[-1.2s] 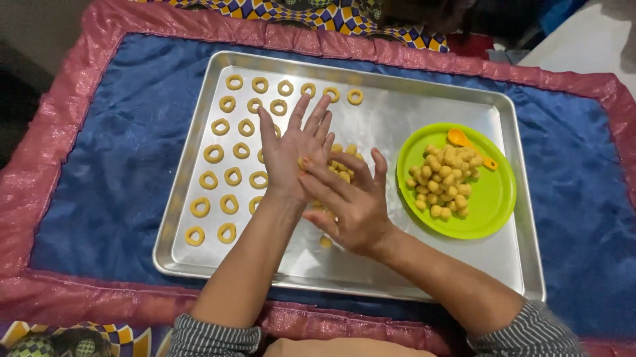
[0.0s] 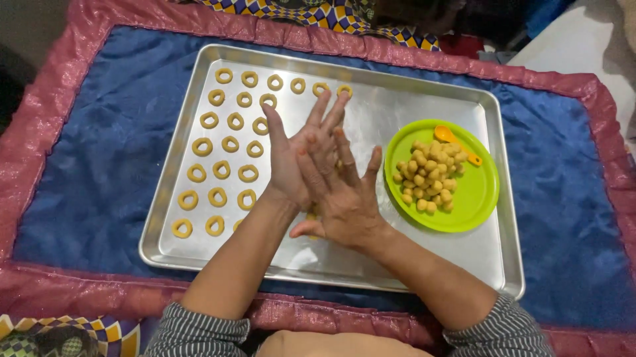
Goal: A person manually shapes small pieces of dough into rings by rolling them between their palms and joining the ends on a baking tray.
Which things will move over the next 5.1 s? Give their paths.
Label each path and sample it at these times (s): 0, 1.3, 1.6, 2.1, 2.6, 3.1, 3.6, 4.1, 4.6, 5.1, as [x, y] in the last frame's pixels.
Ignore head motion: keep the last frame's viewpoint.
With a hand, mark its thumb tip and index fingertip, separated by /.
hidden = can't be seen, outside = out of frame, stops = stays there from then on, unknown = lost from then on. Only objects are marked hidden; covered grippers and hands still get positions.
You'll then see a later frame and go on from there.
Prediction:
small yellow dough piece: hidden [301, 166] [303, 166] [306, 168] [303, 175] [299, 172] [288, 187] [300, 168] [310, 178] [300, 176]
left hand: [264, 106]/[332, 89] [248, 128]/[323, 109] [244, 129]/[321, 109] [248, 130]/[321, 110] [259, 125]/[333, 110] [255, 128]/[319, 112] [249, 130]/[320, 110] [252, 130]/[325, 112] [261, 130]/[332, 114] [252, 130]/[327, 111]
right hand: [286, 236]/[298, 154] [303, 243]/[299, 159] [305, 253]/[293, 172] [304, 236]/[301, 150] [309, 245]/[299, 163] [304, 233]/[295, 163] [297, 262]/[284, 184] [307, 248]/[296, 164] [312, 243]/[302, 156] [306, 241]/[294, 161]

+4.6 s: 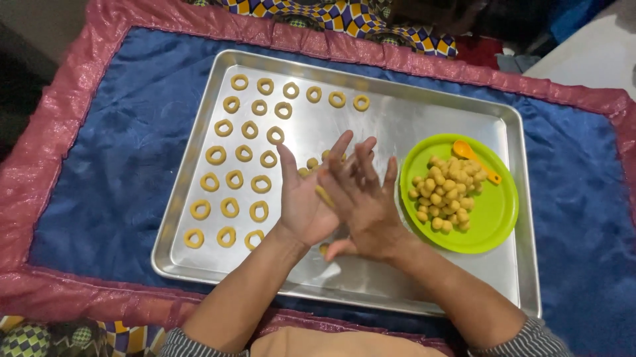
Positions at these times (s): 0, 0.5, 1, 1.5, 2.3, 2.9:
small yellow dough piece: [325, 196] [315, 194] [314, 197] [310, 188] hidden hidden
left hand: [277, 145]/[350, 130] [268, 146]/[345, 128] [268, 148]/[347, 129] [270, 146]/[342, 128] [268, 147]/[346, 128] [327, 153]/[369, 149]
right hand: [325, 264]/[318, 173] [319, 262]/[310, 179] [317, 268]/[311, 184] [315, 262]/[309, 178] [315, 269]/[307, 183] [347, 180]/[348, 174]

